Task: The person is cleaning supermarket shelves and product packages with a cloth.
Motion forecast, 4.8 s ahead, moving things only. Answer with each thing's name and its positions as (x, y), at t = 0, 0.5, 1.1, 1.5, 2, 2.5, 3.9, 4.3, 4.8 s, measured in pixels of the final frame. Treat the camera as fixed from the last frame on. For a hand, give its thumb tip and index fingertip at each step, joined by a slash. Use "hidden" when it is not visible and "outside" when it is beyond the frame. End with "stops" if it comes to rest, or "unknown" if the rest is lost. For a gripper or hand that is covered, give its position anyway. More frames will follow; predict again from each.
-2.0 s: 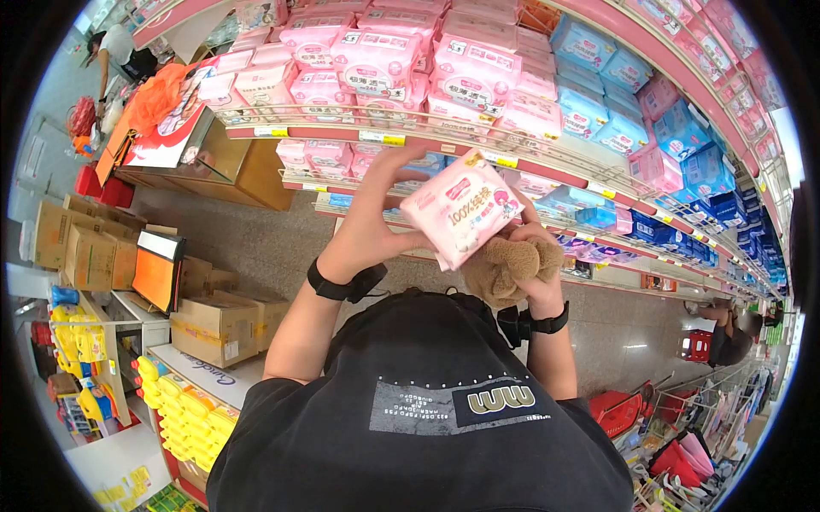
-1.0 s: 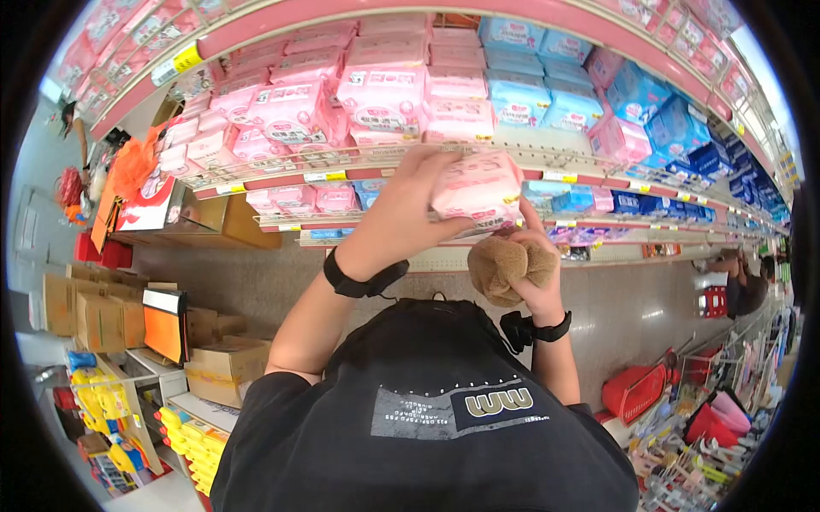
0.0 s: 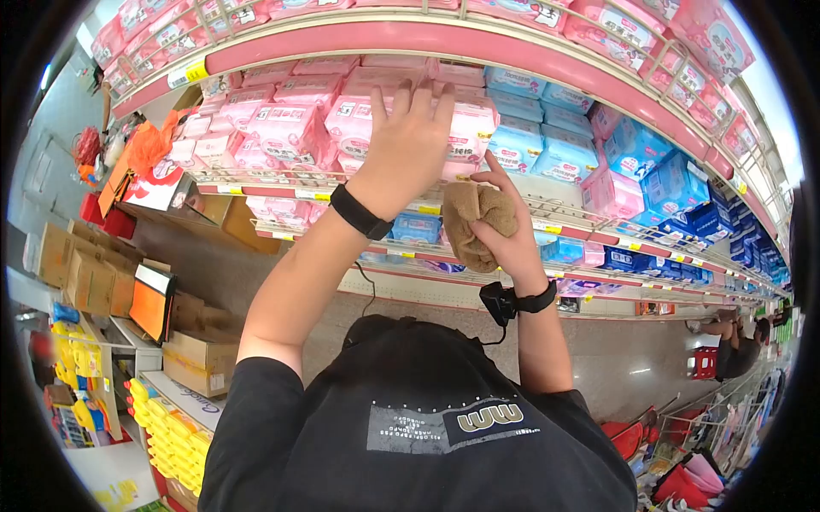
brown cloth: (477, 223) (468, 237) (396, 291) (382, 307) (394, 291) (400, 269) (393, 264) (386, 271) (410, 262)
pink 245 sanitary pad pack: (356, 124) (368, 136) (339, 232) (336, 252) (322, 249) (359, 261) (404, 218) (370, 231) (340, 256)
left hand: (447, 142)/(448, 92) (341, 145)/(358, 98) (326, 246)/(334, 191) (302, 244)/(331, 217) (286, 241)/(323, 224) (330, 248)/(361, 231) (381, 225)/(393, 204) (343, 232)/(362, 208) (320, 269)/(335, 214)
right hand: (472, 223)/(475, 179) (463, 235)/(481, 195) (386, 295)/(406, 259) (376, 296)/(399, 266) (386, 286)/(409, 257) (387, 271)/(406, 244) (392, 279)/(398, 253) (383, 287)/(379, 262) (398, 254)/(410, 229)

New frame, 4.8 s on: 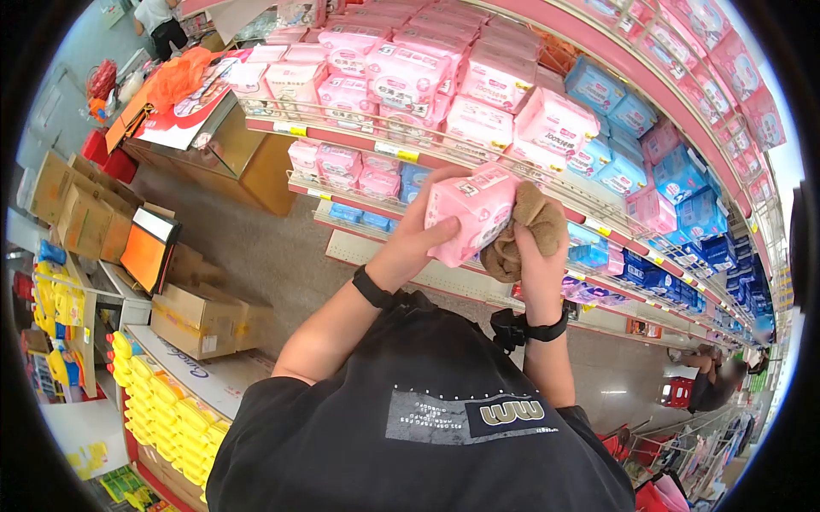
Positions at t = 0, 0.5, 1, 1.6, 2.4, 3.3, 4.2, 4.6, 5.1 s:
brown cloth: (527, 232) (429, 221) (415, 226) (418, 221) (331, 189) (416, 203) (421, 206) (372, 178) (356, 193)
pink 245 sanitary pad pack: (470, 212) (412, 192) (374, 177) (372, 186) (362, 154) (350, 170) (353, 173) (343, 177) (349, 170)
left hand: (459, 221)/(463, 170) (407, 200)/(416, 162) (328, 149)/(386, 152) (338, 164)/(373, 164) (346, 196)/(347, 142) (340, 179)/(343, 116) (338, 195)/(351, 146) (345, 201)/(346, 145) (349, 198)/(352, 147)
right hand: (518, 222)/(531, 201) (417, 237)/(431, 209) (412, 233)/(421, 207) (407, 222)/(424, 198) (334, 212)/(326, 173) (401, 199)/(427, 174) (424, 189)/(435, 178) (367, 193)/(378, 162) (352, 214)/(351, 181)

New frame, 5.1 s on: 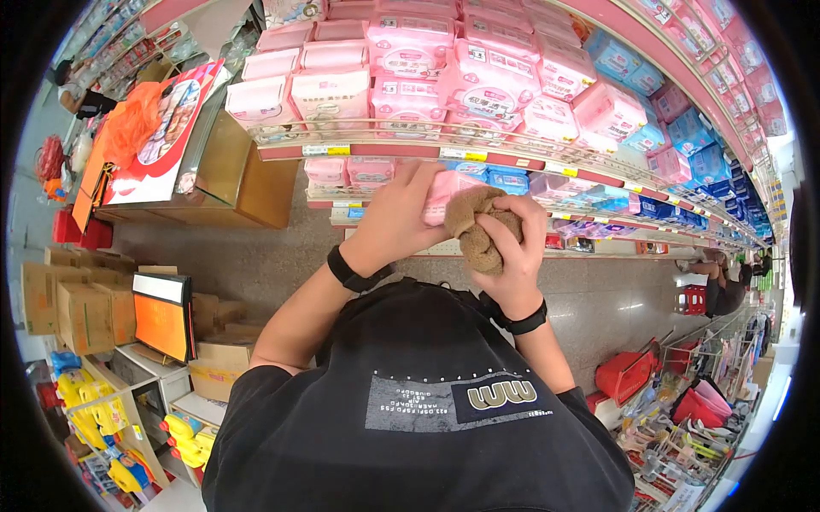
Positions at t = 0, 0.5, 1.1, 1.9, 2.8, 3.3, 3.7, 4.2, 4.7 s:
brown cloth: (480, 227) (509, 242) (485, 258) (461, 257) (519, 236) (536, 237) (534, 229) (503, 207) (487, 221)
pink 245 sanitary pad pack: (447, 196) (464, 238) (452, 247) (423, 247) (460, 226) (453, 224) (462, 219) (458, 224) (451, 205)
left hand: (453, 226)/(446, 170) (463, 264)/(462, 209) (465, 274)/(457, 221) (438, 268)/(433, 216) (441, 263)/(450, 181) (454, 269)/(452, 181) (454, 268)/(437, 164) (460, 244)/(455, 185) (468, 236)/(445, 166)
right hand: (473, 246)/(481, 219) (501, 242)/(511, 222) (486, 278)/(491, 247) (460, 274)/(462, 243) (505, 236)/(517, 207) (523, 244)/(547, 208) (519, 229)/(532, 196) (494, 216)/(511, 190) (480, 238)/(494, 207)

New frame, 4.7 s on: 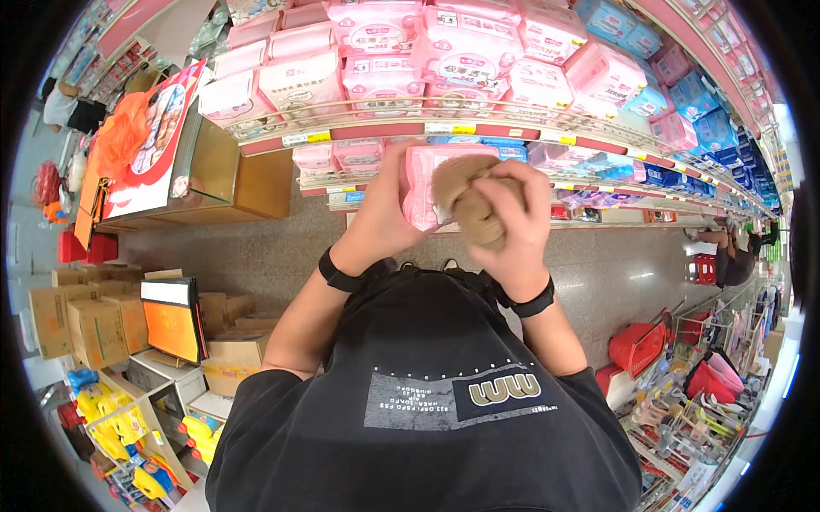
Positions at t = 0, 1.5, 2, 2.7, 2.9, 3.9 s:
brown cloth: (474, 198) (487, 219) (494, 217) (497, 134) (497, 130) (510, 142)
pink 245 sanitary pad pack: (436, 184) (426, 180) (383, 127) (397, 59) (395, 49) (396, 49)
left hand: (457, 216)/(426, 142) (423, 239)/(390, 140) (381, 170)/(351, 83) (391, 88)/(385, 20) (389, 81)/(378, 13) (413, 97)/(399, 37)
right hand: (469, 218)/(479, 183) (475, 216)/(481, 172) (492, 224)/(506, 138) (488, 140)/(523, 55) (486, 139)/(522, 52) (502, 150)/(551, 70)

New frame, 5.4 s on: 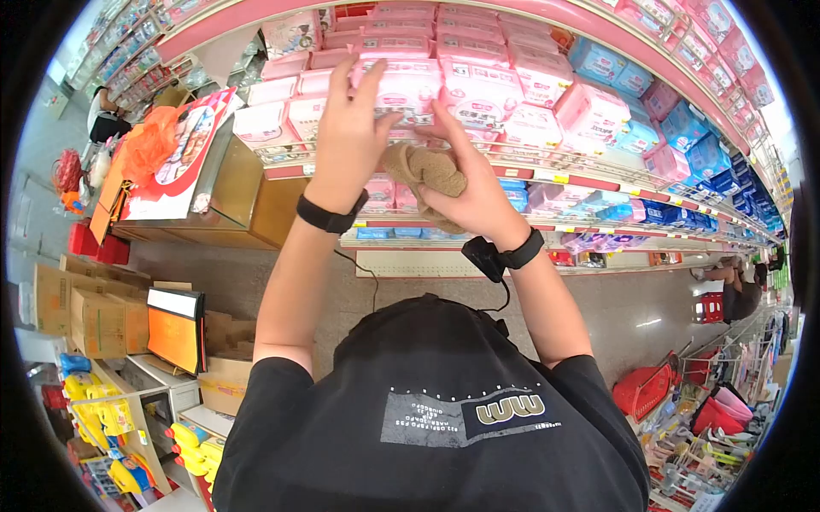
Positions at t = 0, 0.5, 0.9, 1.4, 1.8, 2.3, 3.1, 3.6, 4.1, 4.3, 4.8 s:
brown cloth: (425, 179) (420, 162) (422, 167) (473, 182) (490, 186) (478, 168) (467, 156) (473, 179) (444, 202) (416, 194) (416, 202)
pink 245 sanitary pad pack: (402, 92) (405, 82) (400, 84) (400, 89) (396, 81) (396, 81) (396, 81) (396, 81) (390, 94) (389, 94) (378, 94)
left hand: (395, 113)/(381, 62) (401, 96)/(385, 52) (395, 98)/(378, 52) (396, 114)/(384, 57) (401, 116)/(390, 62) (440, 122)/(463, 87) (429, 111)/(455, 76) (421, 133)/(445, 107) (379, 123)/(355, 77) (380, 122)/(341, 75) (377, 128)/(331, 84)
right hand: (422, 190)/(439, 99) (413, 168)/(436, 79) (417, 175)/(429, 98) (465, 187)/(473, 131) (482, 191)/(497, 135) (470, 184)/(497, 111) (468, 171)/(493, 94) (469, 190)/(504, 116) (438, 211)/(457, 128) (412, 198)/(435, 113) (417, 207)/(425, 122)

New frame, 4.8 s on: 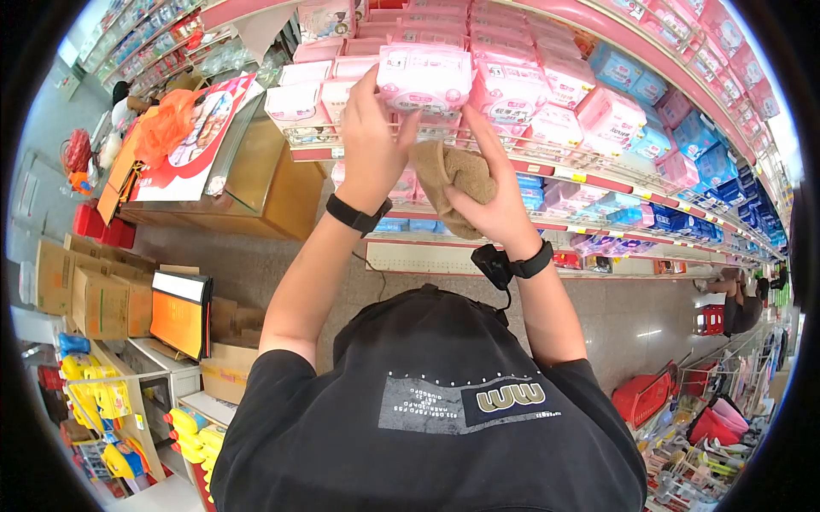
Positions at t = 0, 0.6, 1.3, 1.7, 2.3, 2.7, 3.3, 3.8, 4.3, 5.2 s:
brown cloth: (454, 184) (458, 134) (453, 108) (467, 133) (483, 143) (493, 154) (534, 182) (531, 206) (555, 116) (540, 118)
pink 245 sanitary pad pack: (424, 79) (431, 27) (433, 20) (435, 21) (434, 14) stops
pink 245 sanitary pad pack: (510, 93) (510, 93) (510, 93) (510, 93) (510, 93) (510, 93) (515, 92) (532, 99) (555, 29) (530, 26)
left hand: (416, 113)/(378, 66) (421, 53)/(381, 13) (438, 34)/outside (435, 38)/(388, 1) (430, 22)/outside (428, 17)/outside (473, 131)/(471, 97) (485, 140)/(479, 96) (505, 53)/(494, 14) (495, 69)/(494, 26)
right hand: (454, 190)/(467, 110) (453, 137)/(475, 55) (449, 95)/(478, 35) (462, 127)/(487, 47) (477, 143)/(499, 56) (489, 151)/(512, 69) (538, 180)/(543, 114) (533, 209)/(552, 129) (557, 111)/(566, 53) (538, 112)/(553, 59)

